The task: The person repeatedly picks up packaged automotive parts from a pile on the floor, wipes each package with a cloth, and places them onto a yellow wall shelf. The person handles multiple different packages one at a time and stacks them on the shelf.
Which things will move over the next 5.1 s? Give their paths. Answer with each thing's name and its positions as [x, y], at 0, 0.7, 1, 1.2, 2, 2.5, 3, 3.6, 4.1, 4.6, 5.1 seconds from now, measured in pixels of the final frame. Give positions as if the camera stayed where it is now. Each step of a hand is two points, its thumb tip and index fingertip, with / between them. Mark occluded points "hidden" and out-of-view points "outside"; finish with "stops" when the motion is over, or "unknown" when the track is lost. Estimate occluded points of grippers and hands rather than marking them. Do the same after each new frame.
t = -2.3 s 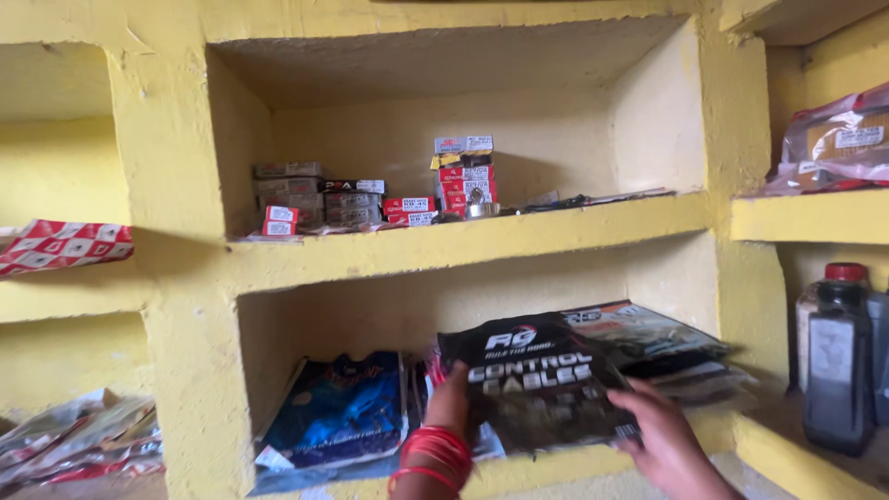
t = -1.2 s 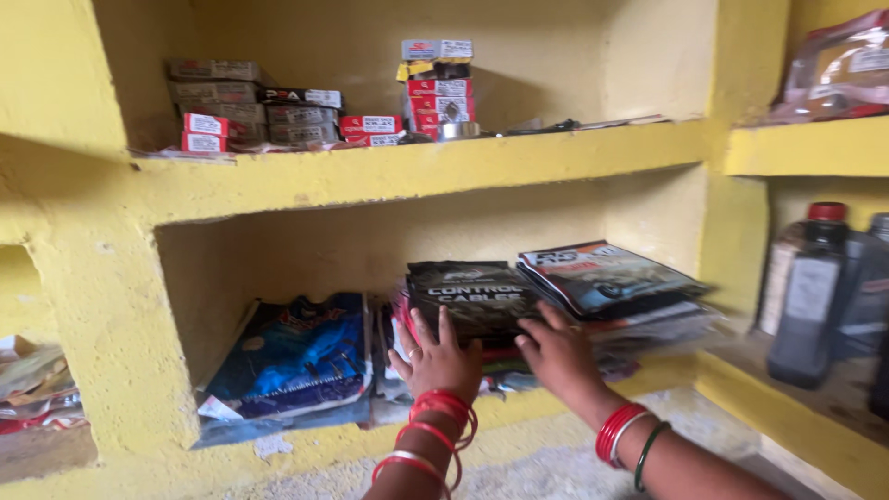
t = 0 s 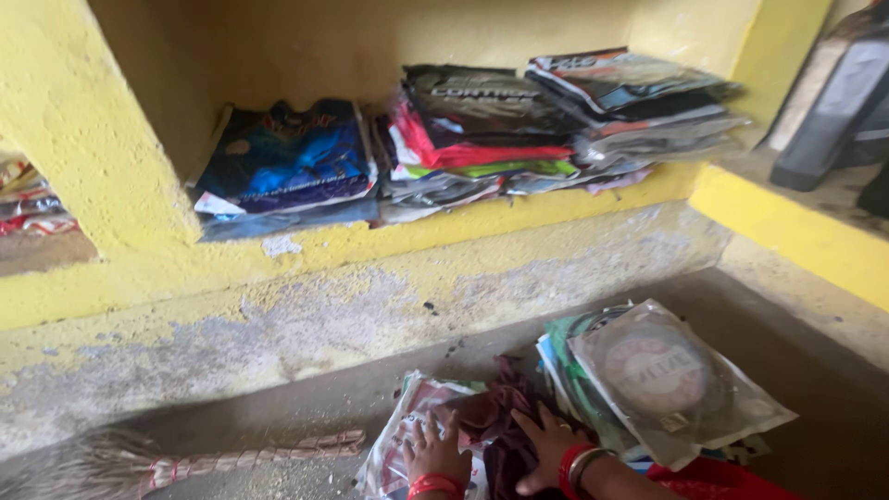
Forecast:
white and red Focus packet: [438, 417] [460, 455] [439, 454] [485, 440] [444, 432] [515, 367] [467, 427] [443, 342] [556, 236] [568, 99] [478, 90]
maroon cloth: [507, 431] [529, 387] [473, 438] [421, 431] [499, 441] [612, 355] [579, 382] [520, 435] hidden hidden hidden
left hand: [469, 450]/[452, 408] [404, 437]/[393, 435] [417, 448]/[406, 439] [410, 451]/[412, 451] [410, 435]/[406, 412] [464, 336]/[474, 325] [450, 370]/[449, 336] [447, 282]/[455, 229] [512, 136]/[558, 121] [503, 114]/[527, 121] [438, 126]/[408, 95]
right hand: [530, 488]/[518, 413] [550, 346]/[543, 333] [471, 407]/[463, 380] [421, 476]/[403, 433] [505, 446]/[493, 414] [622, 316]/[613, 296] [610, 343]/[596, 323] [530, 367]/[526, 329] [629, 260]/[616, 232] [634, 105]/[633, 107] [526, 117]/[522, 93]

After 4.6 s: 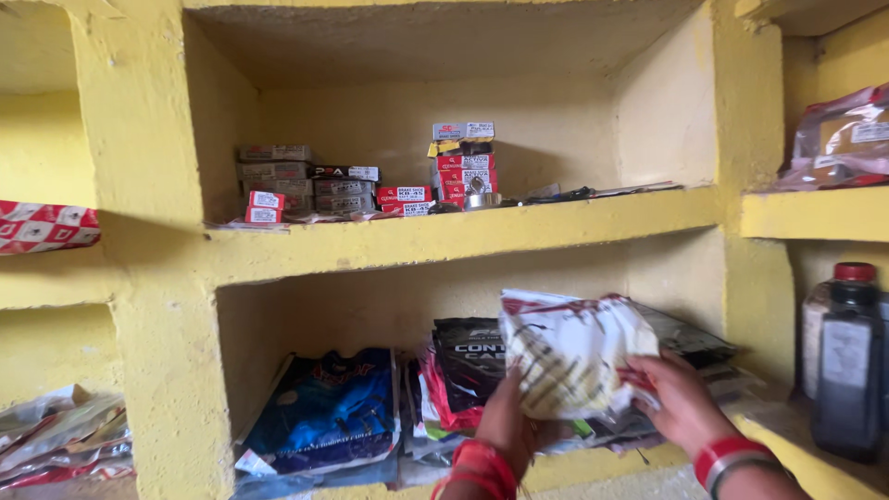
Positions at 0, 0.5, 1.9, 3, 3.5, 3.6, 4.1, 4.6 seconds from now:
white and red Focus packet: [574, 354] [503, 333] [514, 338] stops
left hand: [514, 370]/[539, 372] [468, 363]/[444, 336] outside outside outside outside outside outside
right hand: [636, 358]/[637, 360] [547, 356]/[543, 335] outside outside outside outside outside outside

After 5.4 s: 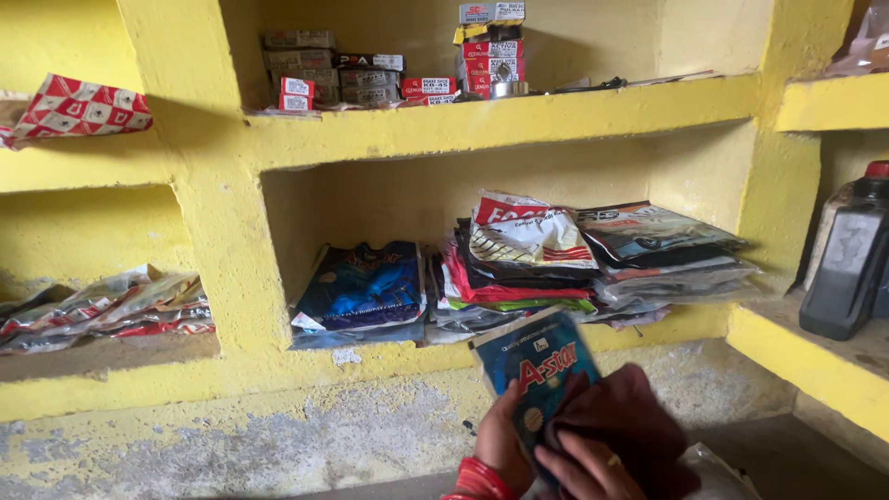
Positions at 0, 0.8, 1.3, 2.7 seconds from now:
blue A-star packet: [542, 389] [498, 372] [501, 294] [368, 283]
maroon cloth: [625, 431] [563, 474] hidden [499, 466]
left hand: [516, 381]/[551, 374] [456, 320]/[485, 328] [446, 286]/[451, 290] [374, 320]/[379, 298]
right hand: [554, 482]/[541, 445] [581, 416]/[570, 407] [572, 307]/[569, 297] [428, 306]/[423, 290]

